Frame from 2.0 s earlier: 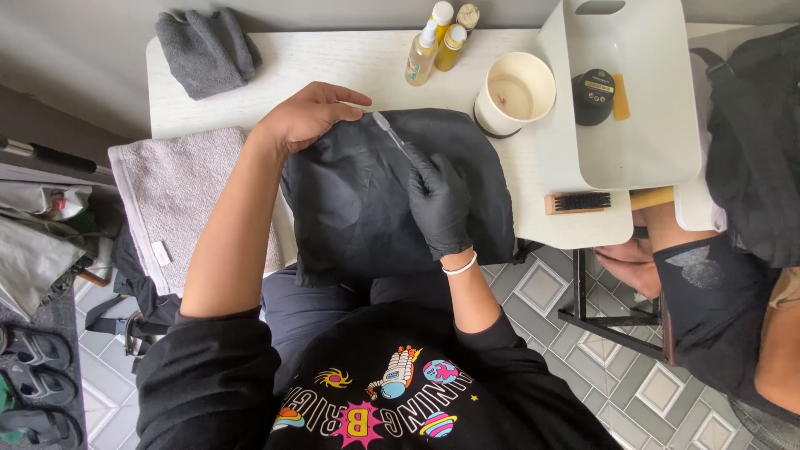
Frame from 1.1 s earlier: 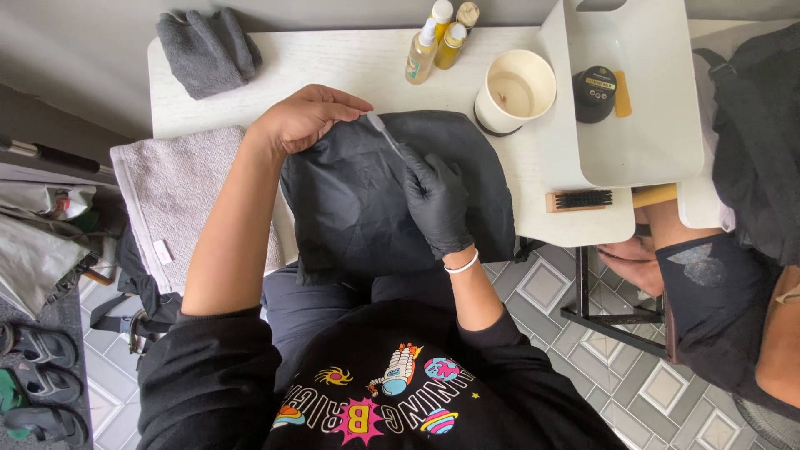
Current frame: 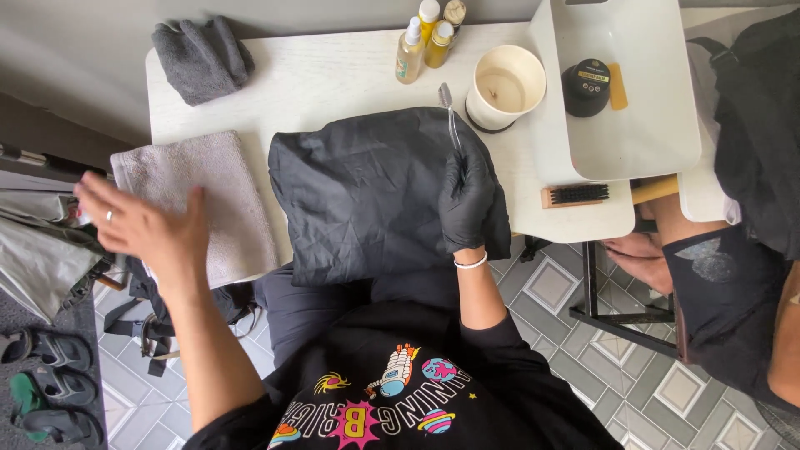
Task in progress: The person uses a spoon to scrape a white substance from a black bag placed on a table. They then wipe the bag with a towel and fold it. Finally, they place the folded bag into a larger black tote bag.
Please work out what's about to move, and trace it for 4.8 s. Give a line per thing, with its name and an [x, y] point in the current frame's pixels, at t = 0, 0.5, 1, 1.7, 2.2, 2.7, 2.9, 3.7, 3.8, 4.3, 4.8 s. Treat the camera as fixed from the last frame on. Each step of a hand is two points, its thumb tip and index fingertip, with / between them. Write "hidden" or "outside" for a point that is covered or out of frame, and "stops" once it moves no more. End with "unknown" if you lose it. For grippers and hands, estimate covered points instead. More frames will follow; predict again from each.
gray toothbrush: [452, 122] [446, 126] [443, 126] [452, 126] [452, 126] [453, 128] [457, 131] [416, 136] [413, 135] [416, 131] [410, 141]
light gray folded towel: [200, 206] [191, 213] [168, 194] [319, 132] [260, 154] [181, 206] [210, 206] stops
left hand: [201, 188]/[84, 182] [165, 205]/[127, 214] [140, 197]/[110, 161] [369, 152]/[383, 126] [291, 167]/[297, 127] [137, 190]/[102, 158] [185, 207]/[132, 166] [289, 233]/[277, 208] [288, 235]/[279, 209] [293, 241]/[281, 208] [296, 240]/[282, 208]
right hand: [458, 156]/[458, 133] [453, 160]/[457, 140] [449, 162]/[454, 143] [448, 158]/[459, 141] [447, 155]/[460, 140] [456, 161]/[458, 136] [460, 162]/[461, 138] [423, 158]/[427, 147] [423, 158]/[427, 149] [428, 160]/[430, 145] [428, 164]/[422, 147]

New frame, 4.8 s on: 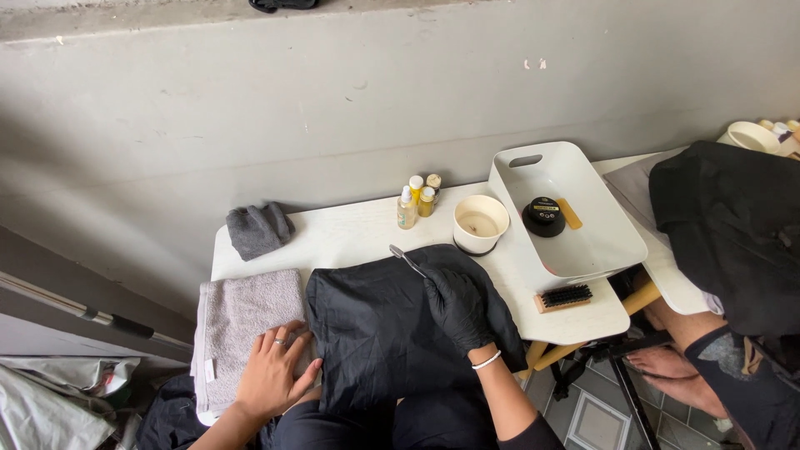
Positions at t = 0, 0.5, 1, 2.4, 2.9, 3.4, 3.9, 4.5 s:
gray toothbrush: [412, 265] [414, 265] [413, 267] [414, 267] [420, 266] [431, 284] [425, 306] [464, 261]
left hand: [321, 363]/[310, 335] [324, 365]/[313, 338] [323, 364]/[311, 337] [322, 362]/[313, 339] [334, 328]/[324, 341] [318, 332]/[302, 313] [313, 334]/[301, 305] [326, 309]/[298, 295]
right hand: [429, 281]/[422, 269] [429, 281]/[424, 270] [429, 283]/[423, 270] [431, 284]/[425, 271] [433, 283]/[431, 274] [442, 294]/[438, 285] [435, 312]/[431, 306] [479, 278]/[471, 270]

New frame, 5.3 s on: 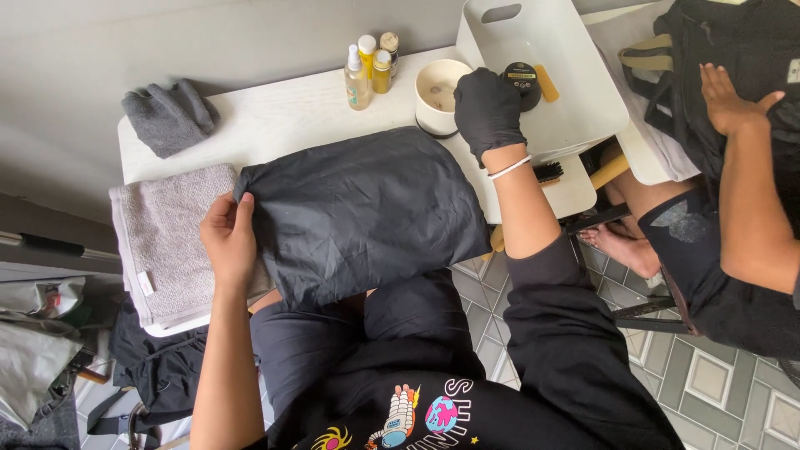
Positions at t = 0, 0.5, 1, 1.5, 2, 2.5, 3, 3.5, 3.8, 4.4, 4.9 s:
gray toothbrush: [412, 151] [403, 156] [374, 198] [391, 186] [388, 195] [388, 192] [387, 191] [389, 190] [386, 190] [384, 174] [370, 178]
left hand: [246, 197]/[254, 198] [247, 198]/[249, 192] [248, 202]/[246, 190] [246, 206]/[245, 189] [246, 208]/[245, 191] [247, 208]/[244, 189] [250, 207]/[247, 189] [243, 207]/[241, 190] stops
right hand: [464, 89]/[469, 104] [424, 167]/[418, 162] [391, 207]/[386, 197] [410, 198]/[404, 186] [404, 206]/[400, 197] [402, 205]/[398, 194] [404, 205]/[400, 193] [406, 205]/[400, 194] [401, 202]/[396, 194] [403, 193]/[394, 181] [389, 190]/[382, 181]

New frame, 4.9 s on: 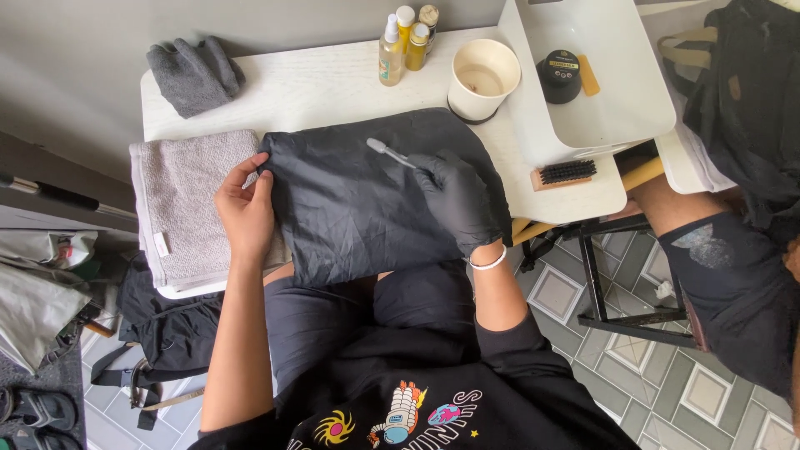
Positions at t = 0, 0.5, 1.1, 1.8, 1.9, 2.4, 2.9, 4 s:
gray toothbrush: [399, 157] [407, 143] [394, 148] [417, 162] [415, 168] [417, 191] [414, 206] [391, 174]
right hand: [417, 172]/[411, 161] [424, 160]/[416, 148] [407, 161]/[404, 152] [432, 175]/[428, 167] [430, 181]/[426, 172] [432, 205]/[426, 194] [429, 220]/[425, 209] [407, 183]/[399, 173]

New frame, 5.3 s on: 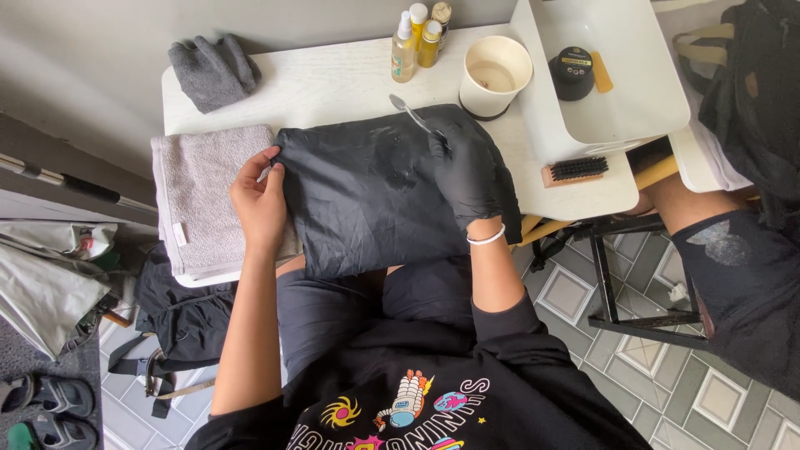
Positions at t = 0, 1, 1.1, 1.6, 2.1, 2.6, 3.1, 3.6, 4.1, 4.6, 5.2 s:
gray toothbrush: [418, 120] [435, 124] [436, 125] [446, 114] [451, 117] [457, 112] [451, 118] [442, 121] [437, 132] [435, 185] [447, 191]
light gray folded towel: [216, 202] [210, 213] [188, 206] [355, 168] [314, 153] [355, 177] [257, 205] [217, 220] [215, 210] stops
left hand: [274, 167]/[273, 151] [166, 194]/[160, 196] [130, 192]/[105, 183] [408, 184]/[419, 135] [362, 148]/[361, 127] [402, 207]/[423, 183] [275, 214]/[295, 182] [190, 202]/[128, 167] [240, 224]/[208, 202] [323, 229]/[300, 220] [302, 202]/[279, 184]
right hand: [429, 135]/[428, 123] [445, 144]/[444, 132] [444, 142]/[445, 131] [458, 143]/[455, 128] [457, 140]/[458, 127] [464, 138]/[463, 124] [458, 139]/[456, 126] [453, 142]/[450, 130] [449, 152]/[450, 141] [452, 202]/[443, 188] [462, 208]/[452, 192]

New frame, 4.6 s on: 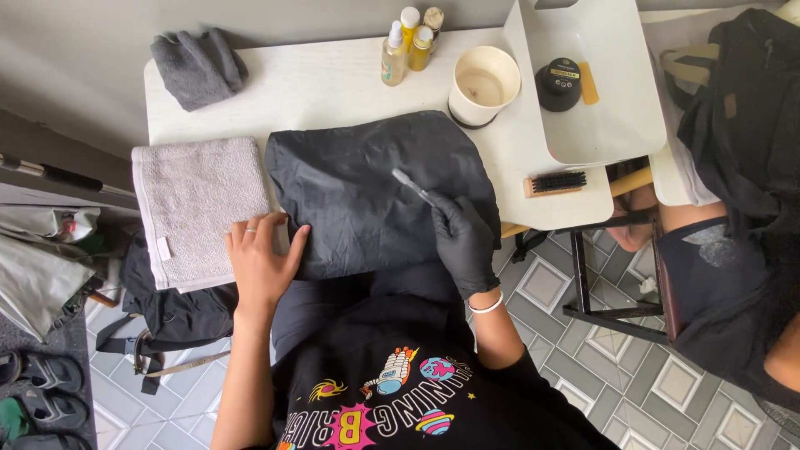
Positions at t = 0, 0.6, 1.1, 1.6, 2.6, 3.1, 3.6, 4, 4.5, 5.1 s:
gray toothbrush: [419, 191] [430, 198] [432, 180] [425, 164] [416, 212] [429, 209] [415, 224] [409, 224] [396, 206] [389, 190]
left hand: [308, 229]/[285, 219] [287, 205]/[265, 186] [275, 190]/[268, 180] [270, 190]/[265, 178] [270, 193]/[262, 176] [270, 193]/[269, 187] [281, 195]/[283, 187] stops
right hand: [434, 209]/[426, 195] [444, 215]/[435, 200] [449, 199]/[443, 184] [441, 182]/[435, 168] [426, 223]/[420, 209] [437, 225]/[433, 207] [426, 237]/[416, 223] [420, 237]/[408, 220] [404, 218]/[394, 202] [399, 204]/[390, 186]

